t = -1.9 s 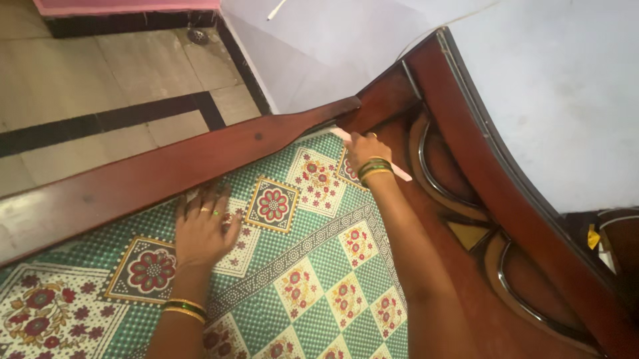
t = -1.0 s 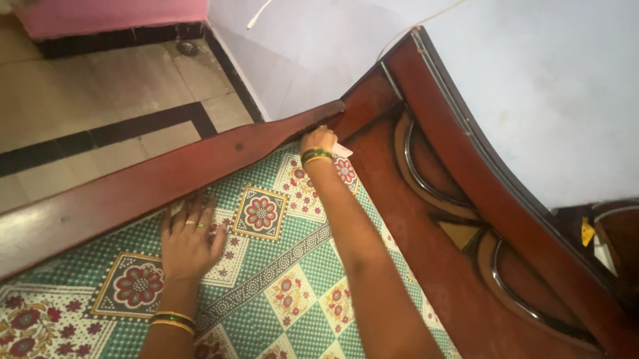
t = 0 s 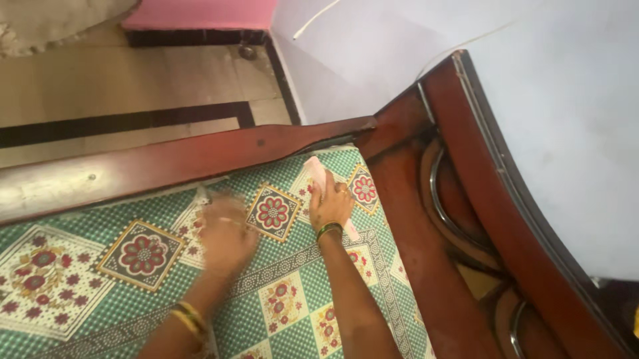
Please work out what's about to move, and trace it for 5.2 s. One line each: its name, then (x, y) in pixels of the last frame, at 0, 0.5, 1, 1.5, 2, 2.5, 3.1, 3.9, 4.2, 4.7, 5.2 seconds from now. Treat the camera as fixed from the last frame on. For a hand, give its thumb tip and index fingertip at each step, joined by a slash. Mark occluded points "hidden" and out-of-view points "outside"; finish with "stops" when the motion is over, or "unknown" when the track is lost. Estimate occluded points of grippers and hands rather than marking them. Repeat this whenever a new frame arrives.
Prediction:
pink plastic comb: (332, 197) (331, 199) (251, 211) (263, 187) (255, 186) (267, 192) (259, 209) (262, 189) (261, 192) (259, 194) (256, 218)
left hand: (254, 228)/(242, 198) (149, 231)/(147, 197) (131, 216)/(115, 195) (137, 217)/(122, 199) (173, 225)/(170, 192) (179, 224)/(175, 185) (175, 229)/(171, 190) (187, 228)/(176, 189) (188, 230)/(178, 194) (194, 226)/(179, 191) (184, 223)/(175, 193)
right hand: (314, 185)/(328, 170) (314, 186)/(329, 171) (248, 213)/(256, 198) (254, 190)/(256, 180) (253, 188)/(255, 182) (250, 190)/(254, 186) (236, 203)/(246, 199) (239, 184)/(249, 181) (235, 189)/(245, 186) (231, 189)/(239, 185) (232, 209)/(247, 187)

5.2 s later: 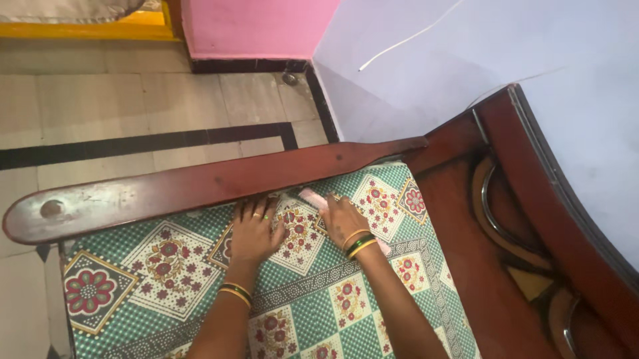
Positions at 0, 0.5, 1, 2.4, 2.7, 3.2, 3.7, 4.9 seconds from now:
pink plastic comb: (339, 218) (330, 211) (326, 204) (327, 209) (346, 226) (326, 215) (327, 204) (338, 206)
left hand: (281, 222)/(273, 197) (283, 222)/(275, 197) (283, 223)/(274, 198) (285, 219)/(274, 193) (285, 219)/(274, 192) (284, 219)/(274, 191) (286, 221)/(273, 192) (301, 224)/(284, 186)
right hand: (321, 210)/(330, 192) (314, 203)/(317, 202) (315, 198)/(318, 199) (314, 204)/(318, 197) (323, 218)/(333, 209) (307, 208)/(313, 202) (302, 208)/(306, 204) (317, 205)/(329, 195)

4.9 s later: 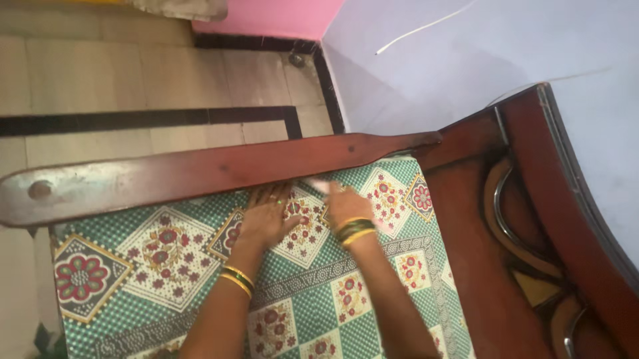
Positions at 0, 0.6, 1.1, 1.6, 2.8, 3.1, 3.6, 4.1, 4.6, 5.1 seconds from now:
pink plastic comb: (344, 199) (332, 197) (338, 196) (324, 199) (334, 216) (313, 208) (317, 196) (315, 199) (309, 202) (308, 201)
left hand: (306, 216)/(290, 175) (300, 212)/(287, 178) (298, 213)/(285, 181) (295, 215)/(284, 183) (272, 231)/(263, 198) (263, 229)/(253, 187) (263, 226)/(254, 186) (269, 221)/(259, 183) (280, 216)/(262, 185) (274, 210)/(257, 182)
right hand: (324, 197)/(336, 188) (317, 191)/(321, 183) (311, 192)/(316, 189) (306, 202)/(314, 192) (317, 209)/(321, 200) (296, 204)/(302, 196) (293, 199)/(296, 193) (288, 199)/(293, 195) (280, 204)/(283, 200) (283, 199)/(290, 192)

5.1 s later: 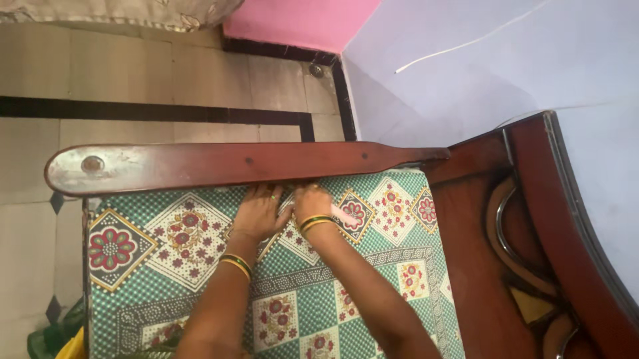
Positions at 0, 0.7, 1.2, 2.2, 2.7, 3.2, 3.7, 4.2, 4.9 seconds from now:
pink plastic comb: (321, 203) (338, 191) (321, 192) (304, 228) (299, 225) (306, 218) (319, 195) (320, 190) (294, 187)
left hand: (291, 207)/(277, 180) (271, 206)/(266, 185) (274, 212)/(266, 187) (337, 263)/(331, 259) (355, 267)/(353, 260) (336, 270)/(338, 260) (234, 199)/(244, 173) (235, 202)/(243, 174) (252, 207)/(246, 177)
right hand: (299, 199)/(305, 193) (319, 191)/(324, 187) (295, 187)/(312, 187) (290, 228)/(303, 207) (292, 223)/(299, 205) (302, 220)/(308, 201) (317, 203)/(315, 194) (302, 195)/(304, 185) (273, 189)/(278, 188)

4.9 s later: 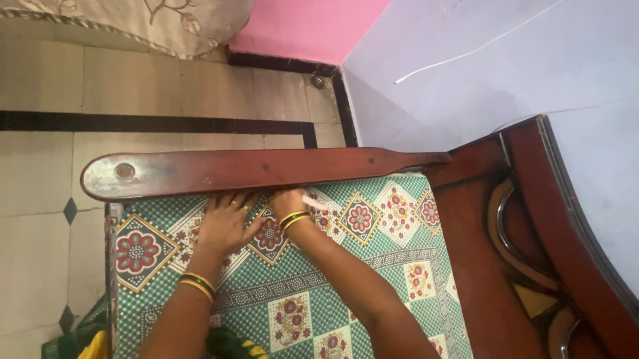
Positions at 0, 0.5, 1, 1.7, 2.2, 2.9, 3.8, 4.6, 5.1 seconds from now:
pink plastic comb: (300, 197) (314, 200) (320, 211) (309, 198) (299, 191) (336, 195) (307, 191) (305, 201) (339, 209)
right hand: (279, 200)/(283, 199) (301, 203)/(305, 197) (319, 215)/(316, 205) (286, 201)/(290, 197) (277, 201)/(281, 201) (348, 201)/(340, 192) (296, 198)/(298, 197) (296, 205)/(289, 195) (361, 215)/(349, 211)

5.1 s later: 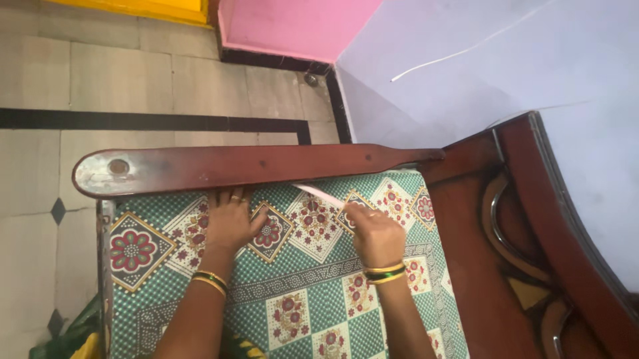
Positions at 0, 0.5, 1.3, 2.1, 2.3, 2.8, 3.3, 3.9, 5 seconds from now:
pink plastic comb: (337, 203) (330, 194) (299, 201) (291, 195) (303, 209) (289, 232) (286, 225) (286, 196) (304, 204)
left hand: (266, 208)/(248, 181) (266, 208)/(247, 183) (238, 218)/(229, 186) (241, 214)/(232, 184) (248, 221)/(234, 186) outside/(239, 336) (222, 349)/(222, 341) (233, 208)/(229, 184) (238, 207)/(225, 184)
right hand: (360, 210)/(348, 206) (318, 199)/(316, 190) (304, 209)/(295, 201) (281, 201)/(281, 197) (309, 217)/(300, 211) (305, 251)/(299, 240) (296, 240)/(292, 228) (279, 197)/(273, 192) (321, 212)/(315, 205)

